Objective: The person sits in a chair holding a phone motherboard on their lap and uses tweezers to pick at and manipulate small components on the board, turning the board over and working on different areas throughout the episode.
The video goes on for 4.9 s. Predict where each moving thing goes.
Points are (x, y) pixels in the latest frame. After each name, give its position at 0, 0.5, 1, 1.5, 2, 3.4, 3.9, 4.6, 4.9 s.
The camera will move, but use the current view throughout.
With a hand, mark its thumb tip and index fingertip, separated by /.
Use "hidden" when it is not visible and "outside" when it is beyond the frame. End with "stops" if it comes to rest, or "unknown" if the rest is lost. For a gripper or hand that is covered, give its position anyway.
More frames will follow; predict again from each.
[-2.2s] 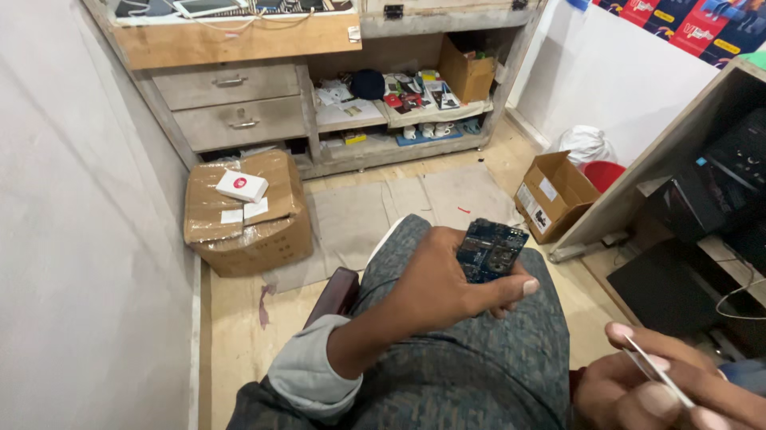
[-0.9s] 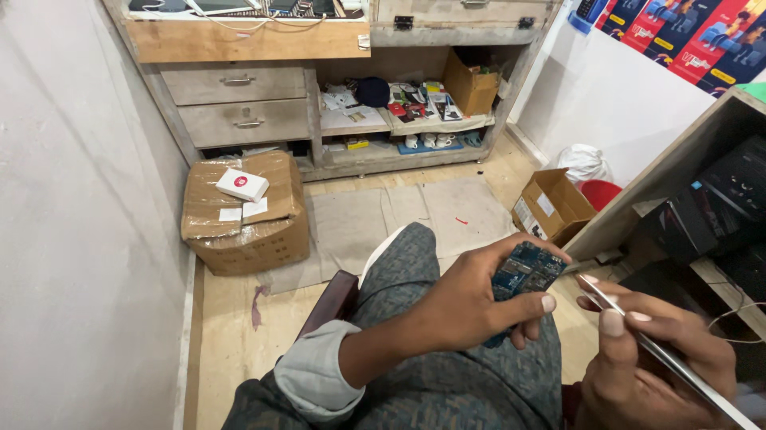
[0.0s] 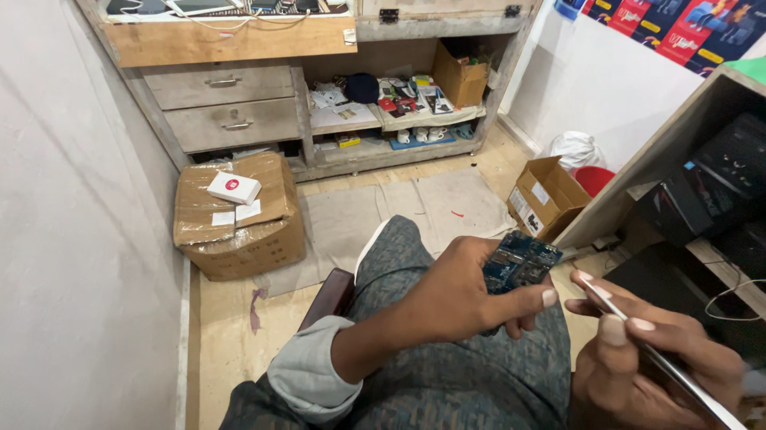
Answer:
blue phone motherboard: (510, 277) (513, 280) (513, 280) (507, 289) (504, 291) (504, 298) (506, 290) (454, 226) (342, 169)
metal tweezers: (666, 364) (658, 355) (648, 364) (636, 355) (634, 359) (629, 361) (680, 261) (632, 322) (644, 317)
left hand: (550, 297)/(538, 302) (557, 303)/(551, 291) (547, 293)/(549, 284) (546, 303)/(549, 290) (538, 301)/(547, 286) (542, 314)/(545, 305) (540, 263)/(563, 270) (414, 171)/(483, 183) (277, 159)/(332, 132)
right hand: (608, 312)/(654, 313) (602, 311)/(638, 311) (597, 308)/(625, 317) (581, 306)/(610, 305) (578, 321)/(606, 311) (582, 333)/(611, 317) (655, 266)/(647, 274) (578, 307)/(593, 305) (612, 307)/(625, 293)

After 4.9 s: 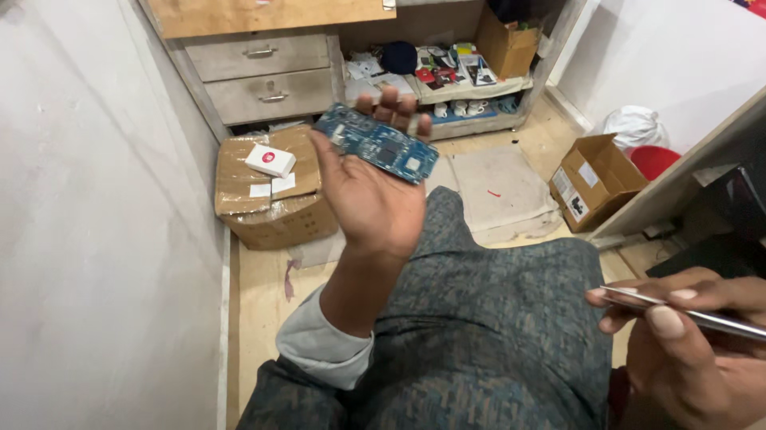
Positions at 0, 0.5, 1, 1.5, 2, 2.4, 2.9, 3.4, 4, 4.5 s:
blue phone motherboard: (377, 143) (397, 145) (402, 145) (423, 160) (460, 185) (462, 185) (460, 176) (280, 120) (534, 218) (542, 235)
metal tweezers: (709, 319) (689, 319) (693, 275) (690, 299) (629, 335) (590, 358) (550, 381) (567, 384) (648, 357) (646, 350)
left hand: (311, 132)/(368, 104) (327, 130)/(389, 104) (334, 127)/(395, 108) (363, 117)/(443, 121) (412, 135)/(491, 150) (415, 137)/(492, 153) (413, 126)/(486, 138) (211, 114)/(274, 85) (508, 168)/(565, 187) (517, 180)/(582, 207)
right hand: (669, 305)/(688, 290) (638, 296)/(658, 291) (645, 292)/(644, 270) (649, 293)/(645, 280) (560, 358)/(560, 342) (555, 370)/(550, 353) (566, 380)/(552, 362) (528, 362)/(531, 340) (598, 321)/(608, 307) (581, 316)/(587, 299)

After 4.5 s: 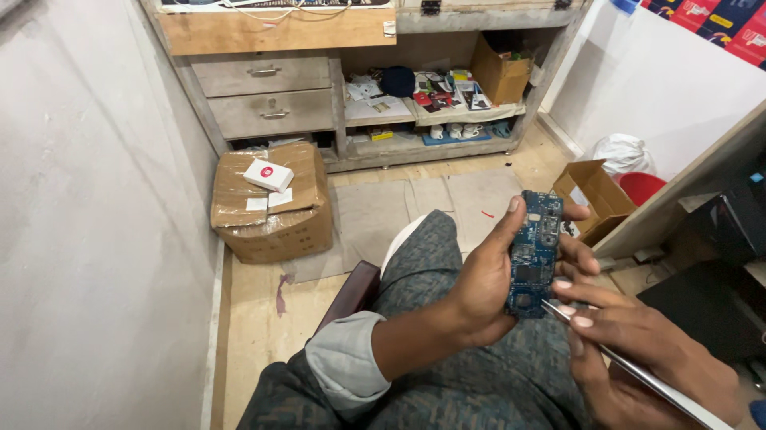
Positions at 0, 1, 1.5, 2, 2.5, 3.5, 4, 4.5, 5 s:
blue phone motherboard: (534, 254) (534, 253) (536, 264) (540, 273) (549, 292) (563, 295) (551, 287) (554, 290) (546, 288)
metal tweezers: (634, 369) (633, 363) (644, 375) (650, 383) (668, 384) (643, 397) (628, 380) (626, 383) (614, 382)
left hand: (509, 201)/(571, 228) (494, 194)/(564, 230) (486, 193)/(574, 225) (488, 199)/(580, 231) (499, 206)/(583, 259) (521, 219)/(587, 269) (512, 220)/(579, 257) (516, 228)/(577, 270) (516, 218)/(575, 262)
right hand: (571, 334)/(577, 317) (582, 338)/(588, 317) (589, 332)/(604, 317) (595, 329)/(618, 321) (612, 330)/(631, 326) (585, 354)/(598, 330) (581, 323)/(599, 317) (571, 332)/(581, 316) (551, 322)/(568, 308)

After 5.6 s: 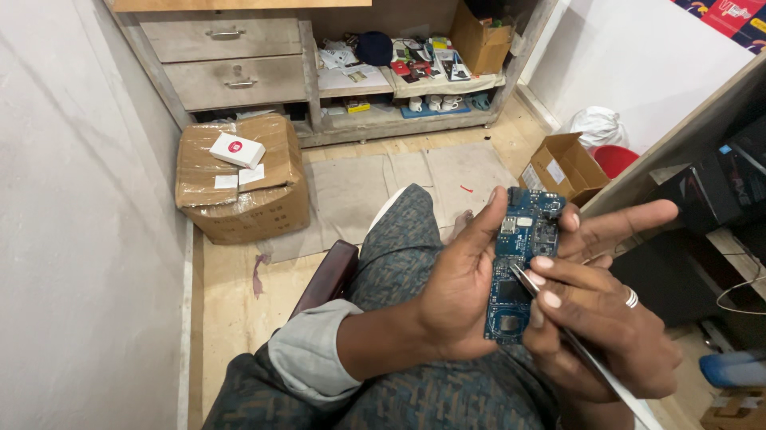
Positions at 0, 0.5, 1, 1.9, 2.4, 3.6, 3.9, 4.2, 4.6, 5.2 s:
blue phone motherboard: (522, 264) (518, 263) (520, 262) (512, 255) (510, 258) (513, 263) (520, 265) (514, 259) (508, 257) (498, 252)
metal tweezers: (586, 355) (582, 356) (584, 355) (580, 342) (579, 346) (584, 349) (600, 341) (602, 328) (595, 320) (568, 330)
left hand: (497, 196)/(577, 234) (496, 190)/(556, 242) (495, 194)/(565, 235) (491, 182)/(545, 239) (490, 185)/(540, 244) (491, 188)/(538, 244) (493, 190)/(543, 246) (490, 178)/(540, 238) (490, 184)/(559, 215) (493, 174)/(561, 199)
right hand: (535, 293)/(550, 296) (528, 298)/(549, 291) (521, 302)/(545, 296) (528, 277)/(542, 273) (521, 279)/(538, 276) (526, 294)/(545, 288) (552, 286)/(562, 282) (542, 275)/(552, 271) (539, 270)/(549, 267) (526, 287)/(537, 276)

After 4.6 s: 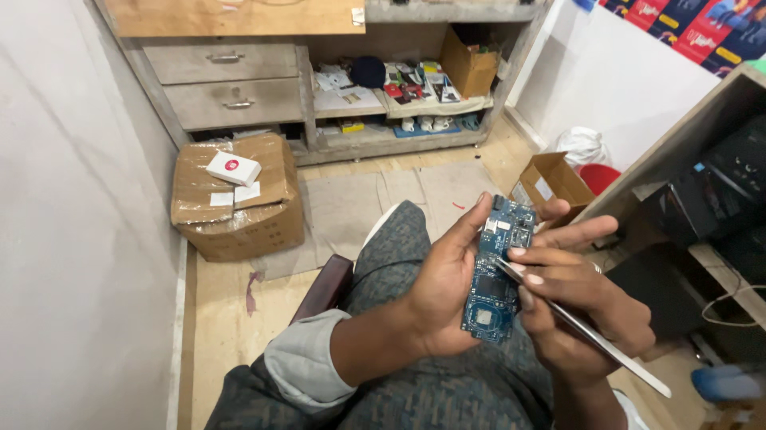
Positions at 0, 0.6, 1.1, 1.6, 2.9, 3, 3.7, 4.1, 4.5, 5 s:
blue phone motherboard: (498, 269) (489, 264) (481, 261) stops
metal tweezers: (582, 327) (557, 338) (527, 331) (535, 334) (538, 332) (539, 335) stops
left hand: (480, 200)/(545, 228) (483, 190)/(547, 213) (480, 205)/(543, 202) (489, 204)/(552, 200) (483, 199)/(544, 195) (484, 200)/(546, 199) (480, 191)/(543, 214) (475, 191)/(547, 211) (474, 191)/(544, 211) (481, 198)/(537, 215)
right hand: (528, 281)/(537, 278) (516, 297)/(526, 286) (490, 278)/(500, 272) (494, 276)/(508, 267) (496, 278)/(503, 272) (497, 280)/(504, 274) stops

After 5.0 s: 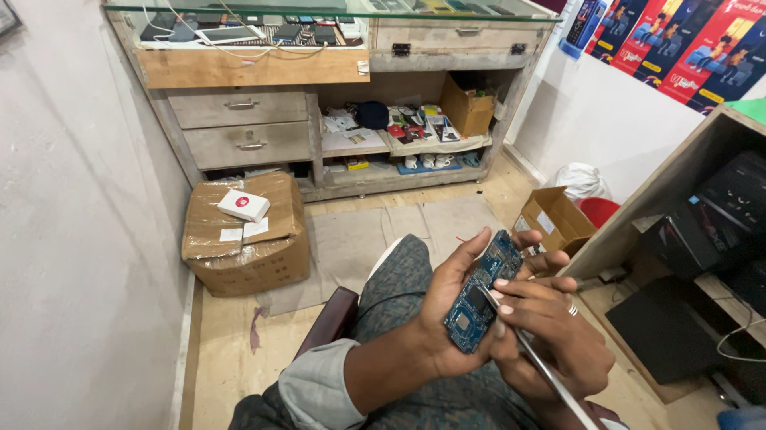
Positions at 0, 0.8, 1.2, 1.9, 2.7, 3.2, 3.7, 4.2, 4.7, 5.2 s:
metal tweezers: (545, 368) (666, 298) (658, 293) (636, 295) (640, 305) (629, 303) (632, 311) (598, 338) (574, 336) (567, 334)
left hand: (481, 229)/(535, 245) (479, 232)/(522, 235) (479, 232)/(521, 237) (486, 239)/(529, 246) (489, 241)/(531, 249) (487, 239)/(528, 248) (483, 233)/(524, 242) (478, 228)/(522, 234) (477, 225)/(519, 232) (475, 225)/(514, 233)
right hand: (500, 312)/(509, 306) (593, 285)/(671, 267) (586, 280)/(643, 270) (583, 284)/(603, 295) (601, 292)/(590, 293) (584, 286)/(579, 288) (586, 294)/(580, 287) (542, 304)/(549, 294) (519, 306)/(522, 293) (511, 304)/(513, 290)

